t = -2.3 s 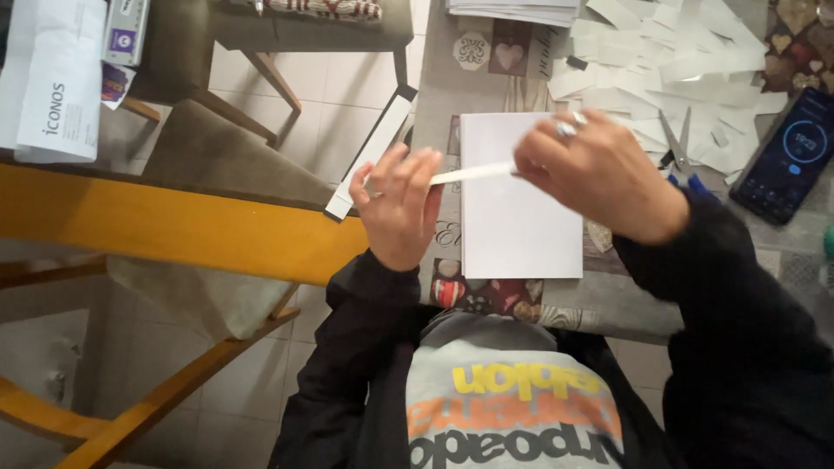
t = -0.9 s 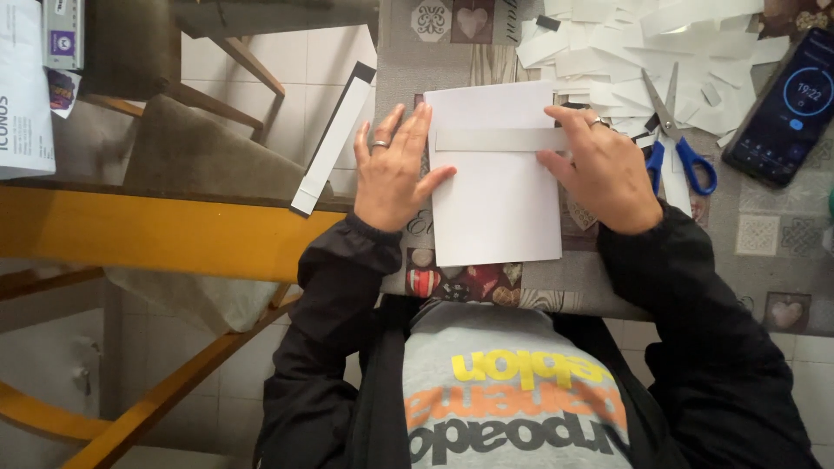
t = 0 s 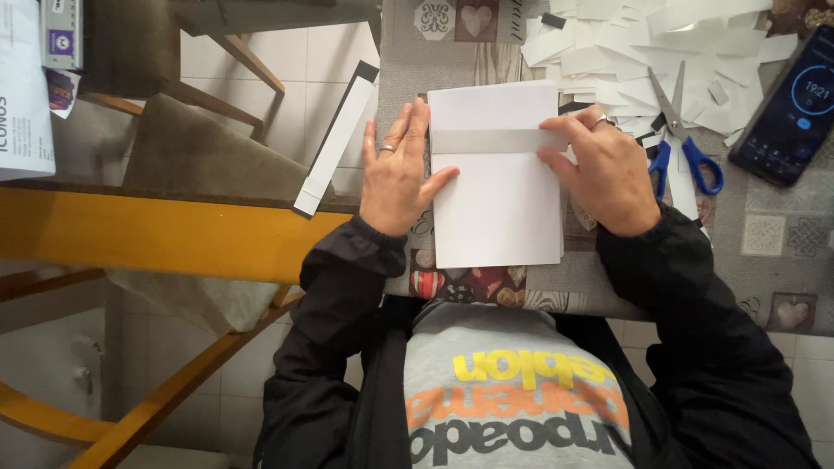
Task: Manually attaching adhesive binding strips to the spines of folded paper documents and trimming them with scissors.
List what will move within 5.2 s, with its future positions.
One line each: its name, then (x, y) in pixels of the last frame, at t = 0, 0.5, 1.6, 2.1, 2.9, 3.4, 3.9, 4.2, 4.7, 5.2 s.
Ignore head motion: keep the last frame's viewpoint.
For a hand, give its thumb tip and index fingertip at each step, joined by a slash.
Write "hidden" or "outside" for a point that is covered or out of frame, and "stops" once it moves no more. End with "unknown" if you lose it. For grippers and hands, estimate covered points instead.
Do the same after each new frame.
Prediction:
adhesive binding strip: (493, 141) (493, 139) (494, 140) (498, 140) (598, 153) (612, 131) (633, 120) (644, 106) (639, 84) (636, 86)
blue-handled scissors: (676, 129) (676, 129) (676, 129) (676, 129) (676, 129) (674, 138) (721, 139) (729, 170) (684, 155) (680, 149)
left hand: (462, 169)/(422, 104) (462, 171)/(430, 112) (460, 171)/(438, 120) (459, 170)/(446, 140) (575, 165)/(578, 143) (584, 131)/(576, 135) (605, 117)/(595, 120) (613, 100)/(608, 105) (613, 74)/(592, 90) (613, 76)/(591, 94)
right hand: (547, 154)/(545, 125) (548, 151)/(543, 122) (550, 152)/(545, 117) (557, 146)/(565, 119) (658, 158)/(665, 157) (670, 191)/(701, 161) (719, 187)/(754, 159) (686, 196)/(712, 171) (650, 199)/(650, 176) (642, 191)/(645, 179)

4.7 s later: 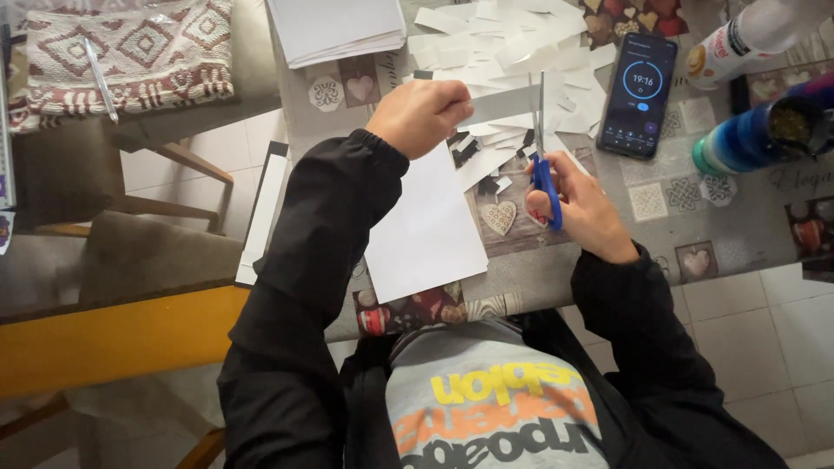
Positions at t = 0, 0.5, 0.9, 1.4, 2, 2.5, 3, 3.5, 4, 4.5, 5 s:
adhesive binding strip: (493, 107) (490, 109) (495, 106) (499, 104) (487, 110) (479, 112) (465, 119) (462, 121) (481, 153) (517, 194) (521, 211)
blue-handled scissors: (541, 152) (535, 148) (539, 147) (544, 148) (535, 126) (525, 117) stops
black smartphone: (639, 95) (639, 95) (639, 95) (639, 95) (639, 95) (638, 88) (644, 81) (663, 40) (655, 53) stops
left hand: (468, 104)/(461, 119) (468, 105)/(460, 123) (473, 103)/(465, 120) (478, 101)/(467, 114) (466, 105)/(456, 123) (456, 110)/(451, 123) (442, 120)/(436, 136) (439, 121)/(436, 137) (449, 155)/(454, 160) (511, 217)/(522, 194) (529, 251)/(524, 195)
right hand: (527, 194)/(526, 176) (517, 189)/(523, 179) (523, 189)/(526, 178) (523, 186)/(530, 179) (541, 160)/(560, 125) (622, 141)/(651, 105) (613, 139)/(629, 103) (626, 100)/(652, 58) (505, 162)/(511, 144) (516, 194)/(521, 178) (521, 210)/(534, 197)

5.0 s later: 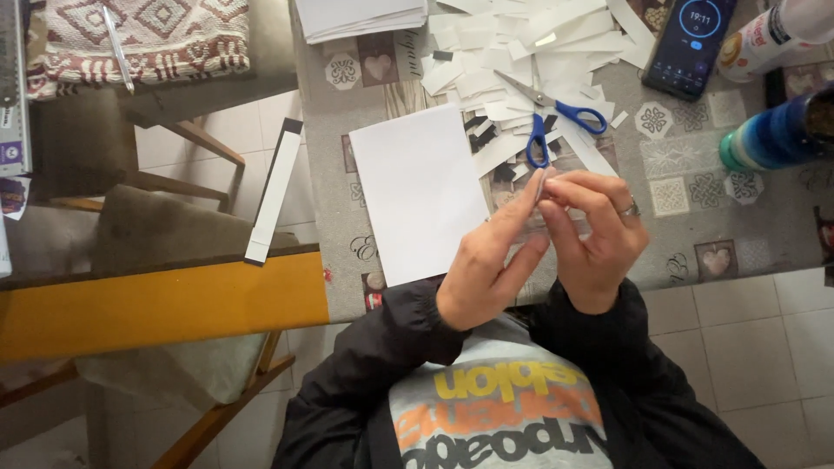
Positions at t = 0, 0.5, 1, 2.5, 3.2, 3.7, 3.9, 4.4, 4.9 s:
adhesive binding strip: (538, 193) (518, 191) (497, 183) (497, 186) (503, 190) (502, 188) (499, 184) (499, 195) (501, 198)
left hand: (545, 235)/(543, 175) (531, 242)/(519, 177) (504, 245)/(487, 181) (506, 249)/(493, 180) (510, 251)/(499, 184) (511, 252)/(500, 185) (509, 251)/(493, 184) (502, 256)/(491, 185) (508, 259)/(493, 186)
right hand: (538, 193)/(552, 179) (512, 194)/(524, 182) (495, 194)/(499, 188) (492, 192)/(503, 183) (500, 192)/(510, 183) (497, 196)/(507, 188) (493, 197)/(500, 188) (507, 189)/(509, 186) (509, 189)/(508, 184)

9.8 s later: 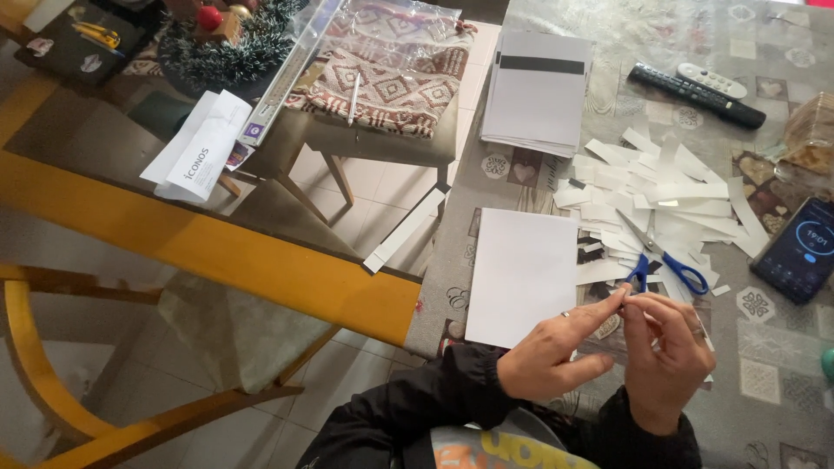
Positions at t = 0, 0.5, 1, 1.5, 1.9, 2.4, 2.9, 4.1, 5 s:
adhesive binding strip: (623, 304) (626, 301) (617, 300) (614, 298) (605, 287) (596, 286) (585, 284) (586, 286) (597, 286)
left hand: (609, 363)/(623, 291) (615, 349)/(626, 293) (609, 351)/(617, 291) (606, 350)/(614, 289) (599, 333)/(605, 277) (588, 317)/(599, 276) (579, 292)/(581, 283) (575, 293)/(588, 281) (595, 323)/(599, 275)
right hand: (630, 299)/(633, 299) (629, 304)/(637, 300) (622, 304)/(627, 297) (618, 300)/(624, 296) (613, 281)/(615, 281) (600, 276)/(607, 273) (588, 279)/(595, 278) (587, 286)/(593, 282) (593, 284)/(599, 279)

